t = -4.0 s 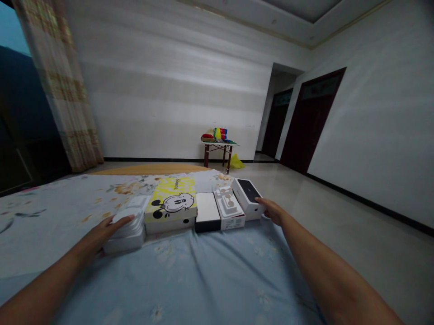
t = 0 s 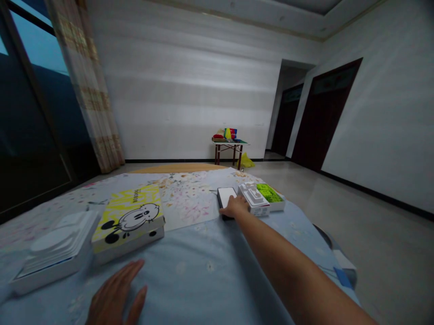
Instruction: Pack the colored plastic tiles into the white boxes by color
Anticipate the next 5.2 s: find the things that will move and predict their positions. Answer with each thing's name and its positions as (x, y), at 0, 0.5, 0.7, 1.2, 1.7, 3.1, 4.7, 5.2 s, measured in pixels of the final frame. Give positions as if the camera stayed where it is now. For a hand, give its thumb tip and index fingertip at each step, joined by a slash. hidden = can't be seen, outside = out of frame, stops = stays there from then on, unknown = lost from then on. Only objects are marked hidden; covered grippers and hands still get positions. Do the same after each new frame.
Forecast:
small black box with white top: (227, 200) (177, 224) stops
white iPhone box base: (273, 201) (273, 201) (273, 201) (273, 201) (279, 215) outside outside outside
bunch of green plastic tiles: (269, 192) (269, 192) (269, 192) (272, 193) (283, 202) outside outside outside
right hand: (219, 212)/(230, 200) (192, 203)/(195, 192) (252, 190)/(250, 183) (278, 209)/(272, 206) (287, 233)/(281, 231) outside/(153, 324) (206, 259)/(203, 246) (250, 209)/(272, 197)

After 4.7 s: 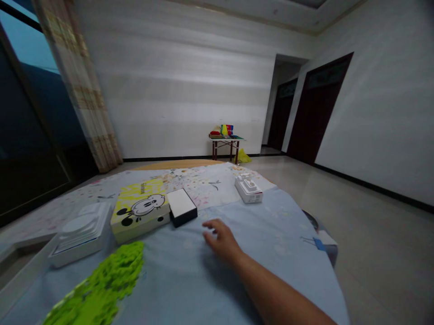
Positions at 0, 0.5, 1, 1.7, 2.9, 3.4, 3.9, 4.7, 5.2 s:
white vivo box: (249, 191) (247, 190) (247, 198) outside (141, 287) (149, 263) (155, 254) (156, 288) outside
white molded box insert: (248, 184) (247, 184) (248, 190) (184, 288) outside outside outside (111, 292) outside
bunch of red plastic tiles: hidden hidden hidden hidden (85, 318) (124, 297) stops
right hand: (208, 234)/(205, 224) (245, 196)/(264, 186) (250, 205)/(267, 189) (229, 306)/(212, 236) (142, 232)/(153, 235) (117, 224)/(140, 219) (159, 200)/(157, 199) (178, 212)/(160, 207) (150, 222)/(132, 216)

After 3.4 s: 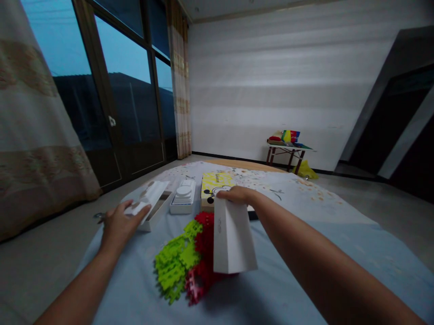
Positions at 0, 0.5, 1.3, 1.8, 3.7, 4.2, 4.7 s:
small black box with white top: (252, 213) (252, 213) (252, 213) (252, 213) (252, 213) (252, 213) (248, 202)
white vivo box: (233, 235) (239, 230) (250, 257) (213, 256) hidden (150, 198) (150, 198)
white molded box insert: (148, 199) (169, 202) (233, 241) (207, 247) hidden (152, 192) (152, 192)
left hand: (148, 206)/(132, 202) (168, 213)/(156, 205) (234, 256)/(231, 227) (195, 243)/(210, 247) unknown
right hand: (214, 196)/(223, 198) (246, 188)/(239, 187) (267, 203)/(248, 194) (246, 203)/(229, 194) (246, 232)/(239, 231) (253, 220)/(252, 214) (245, 213)/(257, 201)

